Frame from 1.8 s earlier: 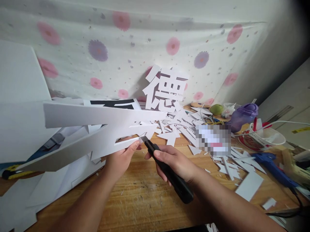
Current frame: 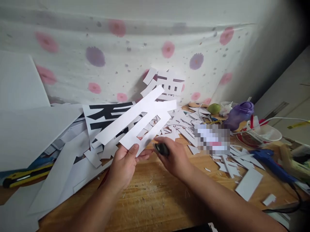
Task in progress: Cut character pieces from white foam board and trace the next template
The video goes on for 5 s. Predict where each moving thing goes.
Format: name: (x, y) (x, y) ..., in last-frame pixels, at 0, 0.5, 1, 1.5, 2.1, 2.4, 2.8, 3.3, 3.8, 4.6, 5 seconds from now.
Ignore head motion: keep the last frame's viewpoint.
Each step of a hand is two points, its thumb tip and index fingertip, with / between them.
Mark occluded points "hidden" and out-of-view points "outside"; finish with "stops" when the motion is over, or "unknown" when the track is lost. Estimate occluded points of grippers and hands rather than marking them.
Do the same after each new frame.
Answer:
black utility knife: (161, 148) (155, 149) (155, 149) (163, 140) (172, 162) (168, 166) (167, 169) (164, 172) (163, 174) (163, 172) (161, 177)
left hand: (139, 142)/(140, 135) (136, 144)/(135, 139) (135, 146)/(136, 141) (136, 142)/(136, 137) (134, 141)/(132, 130) (136, 142)/(133, 131) (136, 142)/(133, 131) (135, 142)/(135, 134) (135, 141)/(135, 136) stops
right hand: (155, 151)/(153, 141) (153, 155)/(153, 145) (154, 155)/(153, 147) (158, 144)/(159, 144) (161, 137)/(152, 148) (157, 140)/(148, 151) (156, 141)/(147, 154) (153, 144)/(144, 155) (152, 145)/(144, 158) (152, 145)/(144, 157) (150, 147)/(144, 161)

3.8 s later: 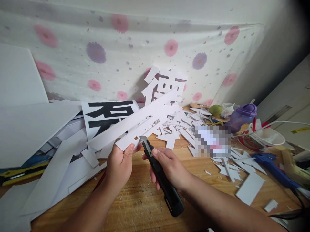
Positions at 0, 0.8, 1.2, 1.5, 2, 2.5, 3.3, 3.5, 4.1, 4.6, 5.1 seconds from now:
white foam 石 character piece: (139, 123) (141, 124) (140, 123) (142, 126) (141, 124) (142, 120) (149, 186) (138, 172) (124, 172) (194, 141) (206, 136)
black utility knife: (162, 177) (163, 175) (161, 180) (161, 178) (162, 181) (175, 141) outside outside (195, 181) stops
left hand: (134, 142)/(134, 136) (136, 143)/(136, 138) (134, 142)/(134, 138) (137, 144)/(137, 141) (137, 142)/(136, 139) (135, 140)/(136, 137) outside/(152, 185) (136, 200)/(140, 172) (115, 202)/(126, 181) (80, 194)/(84, 187) (55, 180)/(52, 167)
right hand: (153, 146)/(143, 159) (152, 146)/(144, 158) (150, 149)/(143, 162) (150, 147)/(143, 160) (150, 148)/(140, 162) (168, 128)/(169, 129) outside/(146, 214) outside/(154, 226) (184, 180)/(179, 160) (212, 159)/(209, 155) (225, 160)/(223, 160)

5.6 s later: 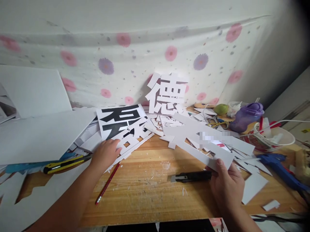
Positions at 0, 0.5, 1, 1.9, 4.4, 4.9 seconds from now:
white foam 石 character piece: (199, 139) (193, 138) (171, 155) (168, 138) (178, 130) (174, 121)
white foam double-石 character piece: (134, 135) (134, 136) (125, 142) (142, 132) (171, 126) (169, 120)
left hand: (119, 149)/(119, 144) (124, 145)/(121, 136) (124, 132)/(118, 136) (139, 126)/(134, 126) unknown
right hand: (217, 158)/(215, 158) (218, 158)/(214, 156) (205, 176)/(200, 179) (206, 141)/(199, 136) (199, 130)/(199, 130) (187, 119)/(188, 120)

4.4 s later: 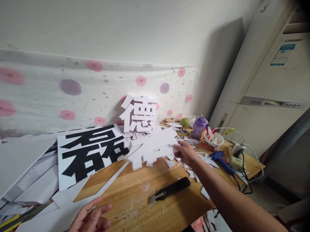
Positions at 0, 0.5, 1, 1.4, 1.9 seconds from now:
white foam 石 character piece: (154, 147) (150, 138) (150, 142) stops
white foam double-石 character piece: (148, 144) (146, 138) (146, 141) stops
large jagged white foam offcut: (51, 219) (51, 219) (51, 219) outside outside
long thin white foam strip: (112, 179) (112, 179) (112, 179) (98, 199) (90, 212)
right hand: (171, 144)/(171, 144) (161, 134)/(162, 135) (151, 151)/(149, 148) (116, 185)/(113, 184) (124, 176)/(120, 177)

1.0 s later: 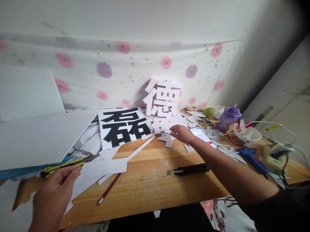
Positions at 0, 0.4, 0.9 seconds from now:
large jagged white foam offcut: (80, 180) (44, 204) (25, 212)
long thin white foam strip: (140, 148) (131, 158) (128, 163)
left hand: (77, 167)/(77, 168) (105, 174)/(106, 162) (93, 184)/(92, 172)
right hand: (171, 134)/(169, 131) (140, 154)/(138, 153) (147, 149)/(144, 149)

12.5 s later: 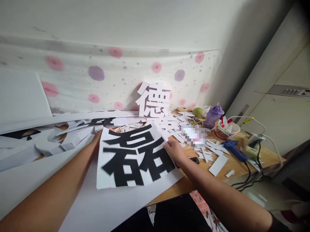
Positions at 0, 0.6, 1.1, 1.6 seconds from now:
paper template with black 磊 character: (135, 155) (163, 131) (135, 168) (133, 170)
large white foam board sheet: (73, 197) (81, 188) (67, 200) (67, 200)
right hand: (164, 147)/(165, 150) (191, 130)/(190, 133) (167, 153)/(165, 145) (164, 154)/(162, 147)

